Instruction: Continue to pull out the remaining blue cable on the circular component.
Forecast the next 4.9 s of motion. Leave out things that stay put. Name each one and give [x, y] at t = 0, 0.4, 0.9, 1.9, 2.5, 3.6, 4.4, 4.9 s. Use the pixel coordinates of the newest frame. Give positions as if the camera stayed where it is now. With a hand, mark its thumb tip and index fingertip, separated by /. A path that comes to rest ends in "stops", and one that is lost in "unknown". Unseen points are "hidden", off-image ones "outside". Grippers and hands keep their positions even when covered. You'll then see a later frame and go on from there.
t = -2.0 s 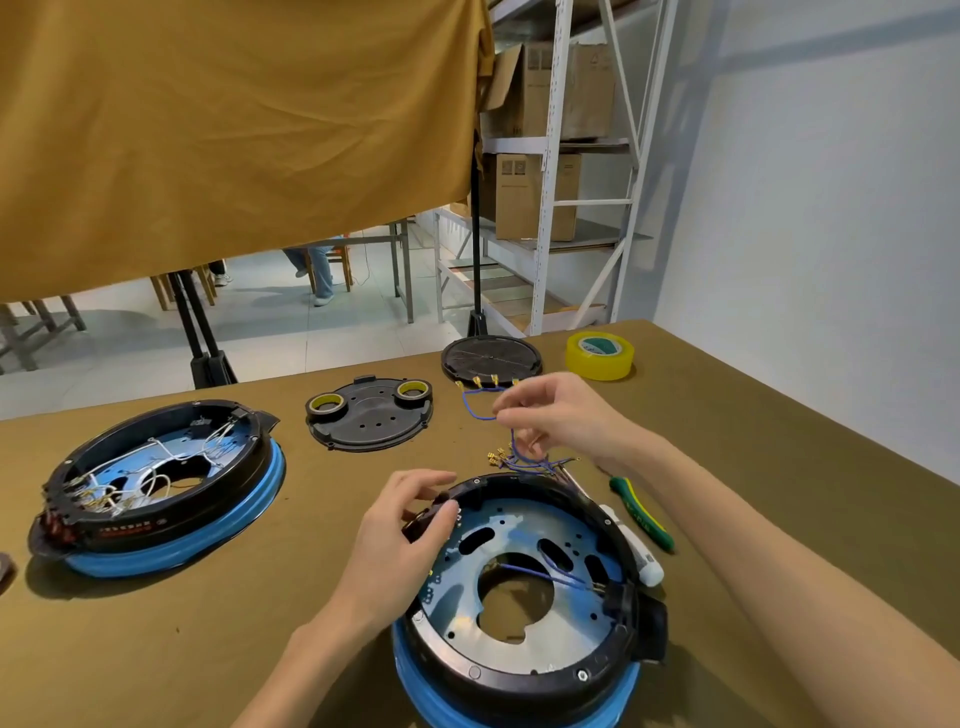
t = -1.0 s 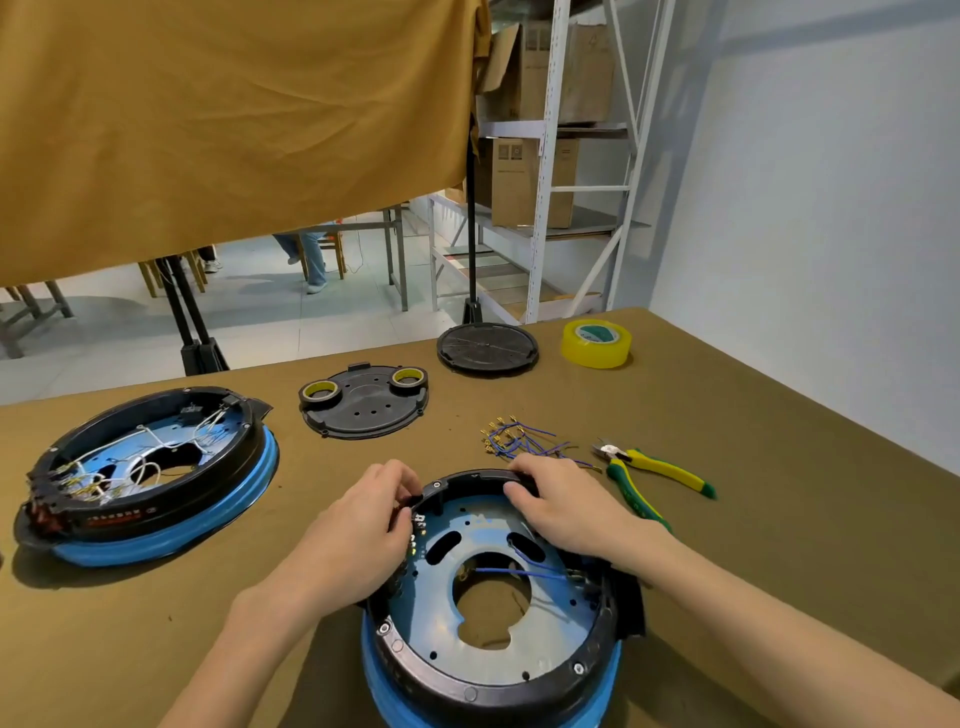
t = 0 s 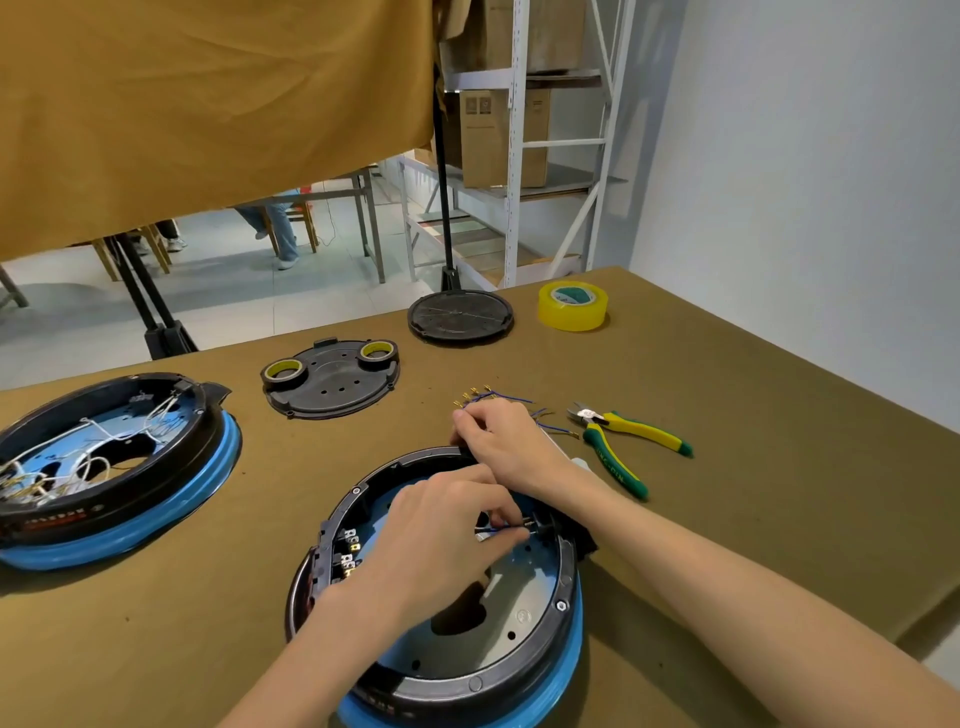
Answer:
short blue cable: [502, 527] [506, 526] [485, 492] [494, 405] hidden hidden hidden hidden
short blue cable: [496, 535] [496, 535] [496, 535] [496, 535] [480, 529] [516, 525] [496, 479] [425, 442]
left hand: [528, 526]/[518, 523] [520, 526]/[515, 533] [500, 492]/[504, 489] [451, 458]/[465, 455] [525, 528]/[526, 516] [523, 519]/[514, 529] [497, 482]/[500, 488] [429, 421]/[445, 421]
right hand: [460, 410]/[457, 448] [461, 411]/[466, 449] [462, 410]/[468, 448] [488, 394]/[489, 399] [493, 414]/[482, 435] [505, 422]/[485, 446] [505, 422]/[486, 446] [451, 453]/[443, 448]

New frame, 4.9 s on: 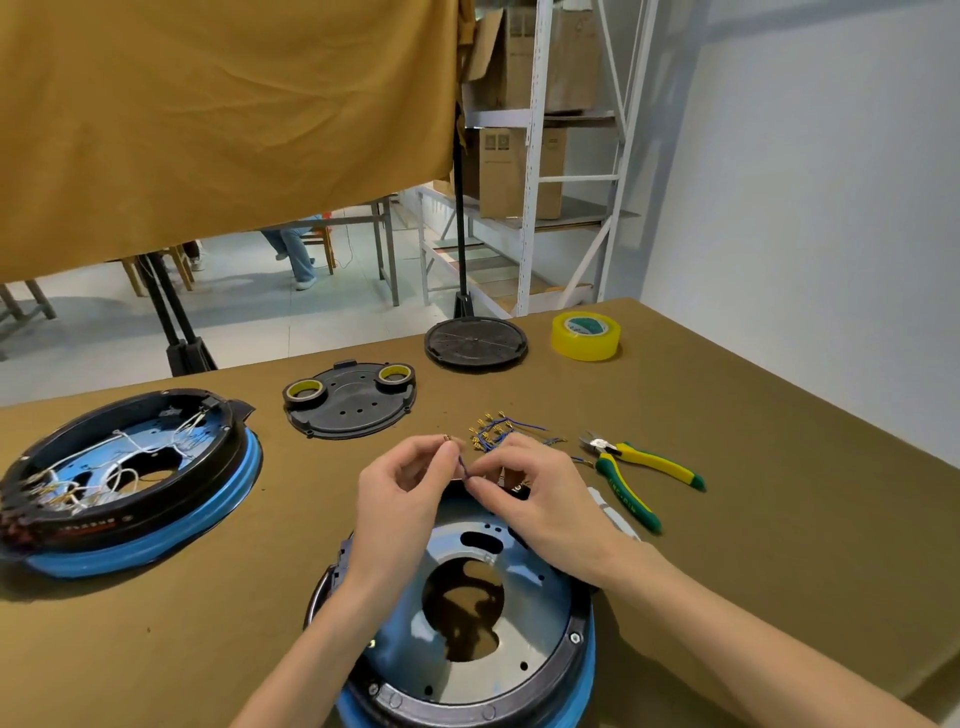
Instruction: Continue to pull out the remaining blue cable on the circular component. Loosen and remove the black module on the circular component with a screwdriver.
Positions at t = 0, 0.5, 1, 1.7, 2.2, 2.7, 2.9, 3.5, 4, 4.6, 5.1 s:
round black and blue housing: [458, 608] [463, 599] [459, 592] [417, 582] [416, 579] [422, 567] [426, 552] [428, 541] [428, 525] stops
short blue cable: [462, 467] [498, 435] hidden hidden hidden hidden hidden hidden hidden hidden hidden
gray and white screwdriver: [602, 504] [602, 504] [602, 504] [602, 504] [602, 504] [602, 504] [602, 504] [586, 507] [574, 568] stops
black switch module with red button: hidden hidden hidden [420, 672] [456, 658] [487, 625] [489, 605] [483, 587] stops
black switch module with red button: hidden hidden hidden [400, 655] [439, 643] [467, 618] [471, 595] hidden hidden hidden hidden
left hand: [450, 446]/[466, 447] [420, 481]/[443, 469] [368, 497]/[411, 466] [348, 568]/[376, 577] [377, 572]/[388, 589] [450, 602]/[446, 580] [458, 595]/[455, 559] [478, 588]/[470, 550] [476, 563]/[475, 523] stops
right hand: [470, 478]/[462, 473] [508, 420]/[503, 427] [489, 489]/[501, 460] [423, 533]/[423, 547] [455, 657]/[456, 597] [476, 610]/[471, 577] [482, 587]/[477, 553] [582, 500]/[594, 491] [552, 537]/[581, 575] [574, 526]/[596, 586] [577, 521]/[601, 586]

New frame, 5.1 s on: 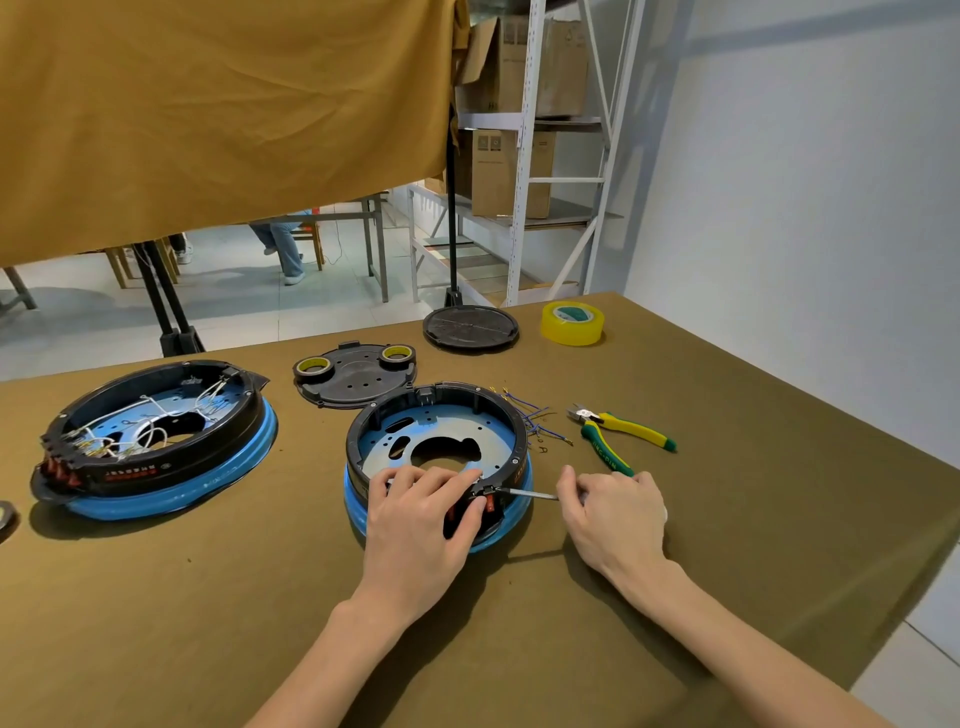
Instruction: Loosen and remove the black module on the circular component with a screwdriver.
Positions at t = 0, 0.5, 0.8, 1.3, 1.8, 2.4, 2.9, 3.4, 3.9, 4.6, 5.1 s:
gray and white screwdriver: [561, 498] [558, 504] [556, 505] [555, 508] [555, 502] [557, 497] [537, 469] [522, 479] [511, 466] [540, 531] [528, 557]
right hand: [565, 468]/[586, 521] [564, 475]/[585, 528] [564, 480]/[586, 526] [563, 481]/[588, 527] [565, 476]/[585, 524] [564, 465]/[594, 508] [539, 423]/[562, 453] [516, 429]/[529, 438] [493, 419]/[509, 434] [526, 485]/[524, 480] [472, 507]/[495, 499]

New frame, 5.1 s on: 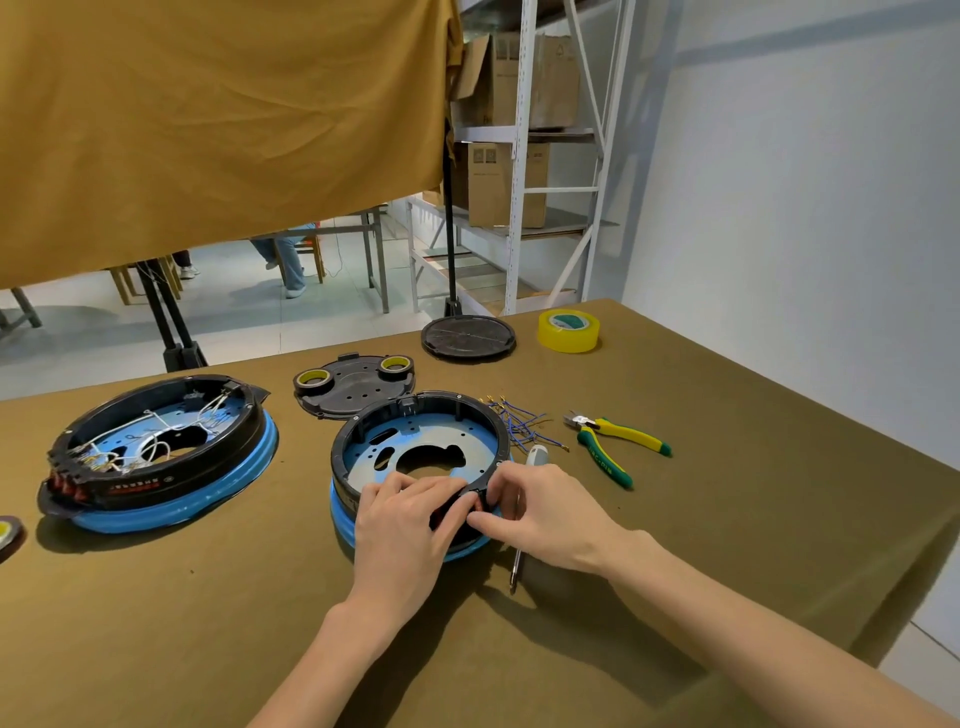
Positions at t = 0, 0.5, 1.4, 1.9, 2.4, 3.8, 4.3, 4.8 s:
gray and white screwdriver: [521, 552] [521, 552] [521, 552] [525, 524] [514, 530] [510, 490] stops
black switch module with red button: [480, 504] [492, 507] [569, 464] hidden hidden hidden hidden hidden
left hand: [467, 497]/[464, 482] [458, 505]/[460, 480] stops
right hand: [468, 514]/[490, 505] [483, 514]/[504, 519] [579, 465]/[570, 455] [524, 470]/[527, 466] [543, 527]/[526, 517] [527, 460]/[543, 489] [516, 448]/[542, 482] [510, 444]/[538, 478]

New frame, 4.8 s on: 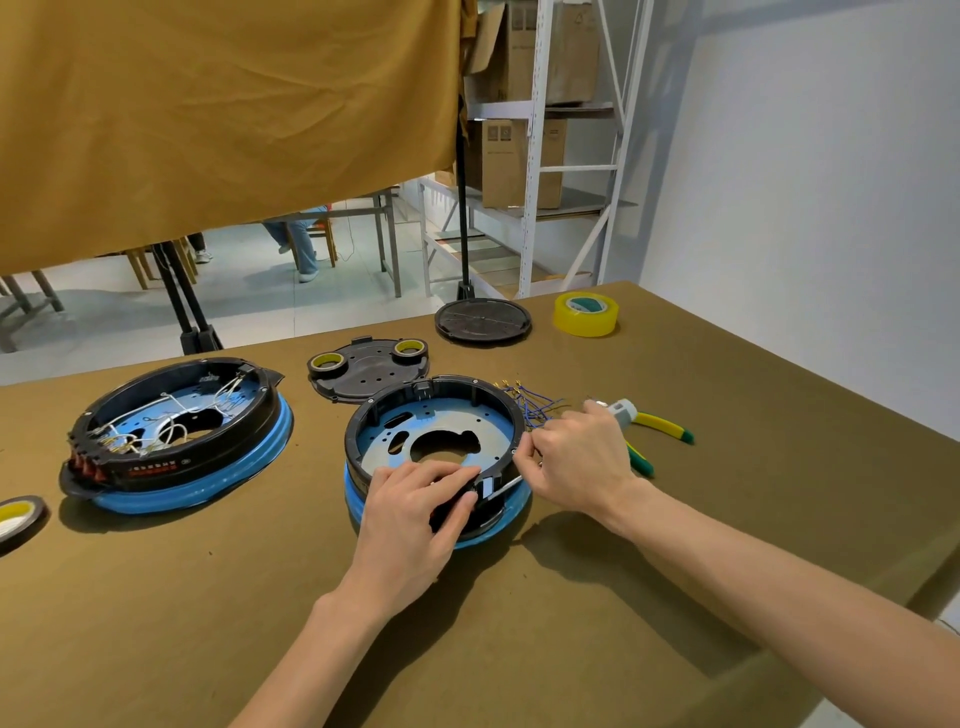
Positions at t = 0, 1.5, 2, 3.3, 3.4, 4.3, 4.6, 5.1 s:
gray and white screwdriver: [528, 474] [542, 561] [540, 575] [540, 575] [554, 549] [557, 552] [500, 526] [501, 522]
black switch module with red button: [475, 492] [475, 492] [480, 499] [566, 443] stops
left hand: [470, 492]/[474, 462] [470, 489]/[470, 461] [471, 492]/[470, 460] [461, 486]/[470, 459] [462, 490]/[470, 459] [446, 494]/[444, 462] stops
right hand: [529, 430]/[557, 464] [519, 508]/[518, 496] [470, 521]/[481, 502] [566, 447]/[563, 433] [561, 491]/[539, 472] [537, 489]/[551, 497] [518, 479]/[526, 503] [494, 481]/[556, 516]

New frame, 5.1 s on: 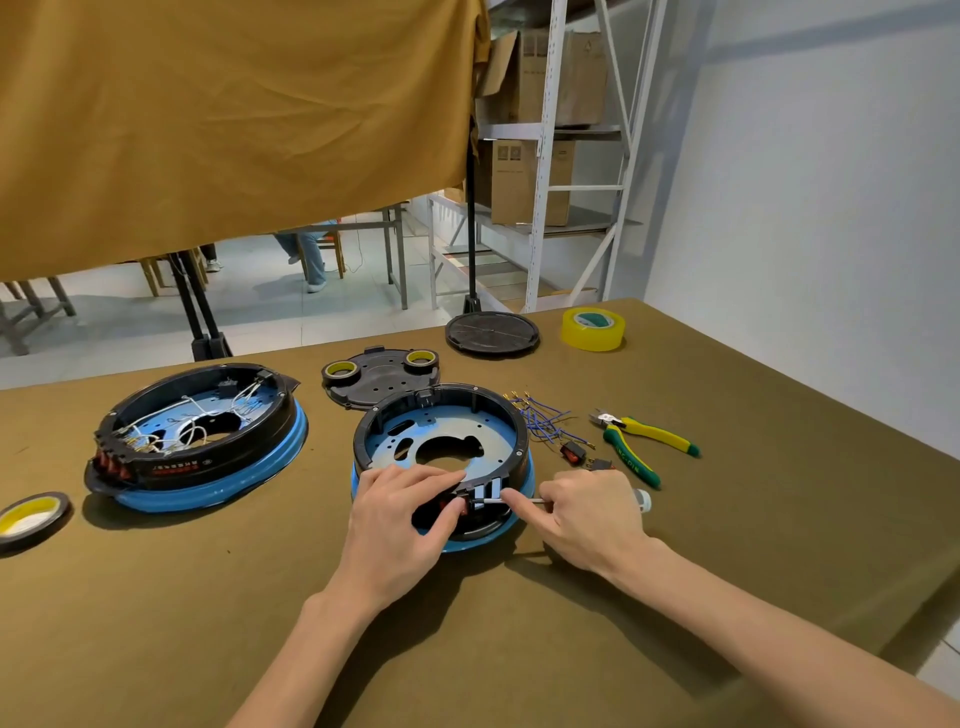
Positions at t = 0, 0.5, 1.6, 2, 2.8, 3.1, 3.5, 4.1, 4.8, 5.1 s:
gray and white screwdriver: [543, 501] [528, 497] [539, 460] [528, 469] [516, 484] [513, 493] [522, 497] [547, 499] [571, 489] [554, 486]
right hand: [506, 488]/[566, 523] [501, 482]/[569, 509] [502, 466]/[574, 484] [500, 478]/[561, 500] [509, 484]/[546, 514] [512, 487]/[547, 513] [510, 493]/[552, 519] [509, 497]/[553, 518] [512, 494]/[566, 507] [509, 495]/[559, 513]

